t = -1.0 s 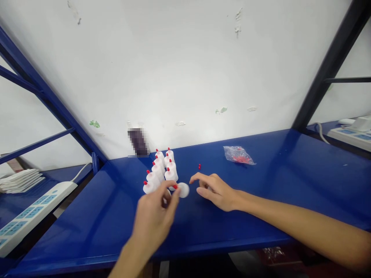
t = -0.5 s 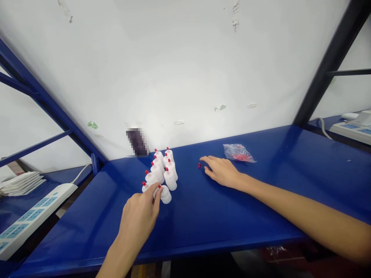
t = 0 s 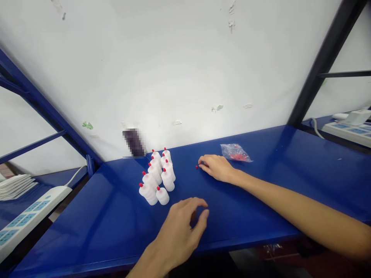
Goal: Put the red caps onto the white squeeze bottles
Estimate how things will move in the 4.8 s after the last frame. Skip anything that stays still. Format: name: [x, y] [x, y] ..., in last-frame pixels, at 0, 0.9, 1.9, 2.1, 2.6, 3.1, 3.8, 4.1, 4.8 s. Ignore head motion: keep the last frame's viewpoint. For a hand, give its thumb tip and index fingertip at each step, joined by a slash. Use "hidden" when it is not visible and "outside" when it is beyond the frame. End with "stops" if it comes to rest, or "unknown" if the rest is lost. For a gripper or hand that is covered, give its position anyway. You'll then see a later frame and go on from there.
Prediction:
white squeeze bottle: hidden [217, 179] [217, 181] [217, 184] [201, 190] [201, 190] [202, 190] [203, 191] [158, 180]
small red cap: [199, 163] [205, 172] hidden hidden hidden hidden hidden hidden hidden
small red cap: [197, 167] [197, 167] [197, 167] [197, 167] [197, 167] [198, 173] [199, 182] [200, 186] [147, 178]
left hand: [205, 209]/[207, 208] [210, 173]/[209, 173] [211, 178]/[211, 178] [209, 177]/[211, 180] [153, 184]/[151, 184] [166, 203]/[165, 213] [203, 194]/[199, 195] [203, 194]/[199, 193] [163, 213]/[164, 209]
right hand: [201, 165]/[200, 166] [205, 166]/[196, 165] [208, 174]/[199, 169] [205, 174]/[196, 164] [201, 181]/[190, 176] [198, 169]/[196, 168] [205, 188]/[207, 192] [205, 187]/[208, 192] [161, 175]/[162, 176]

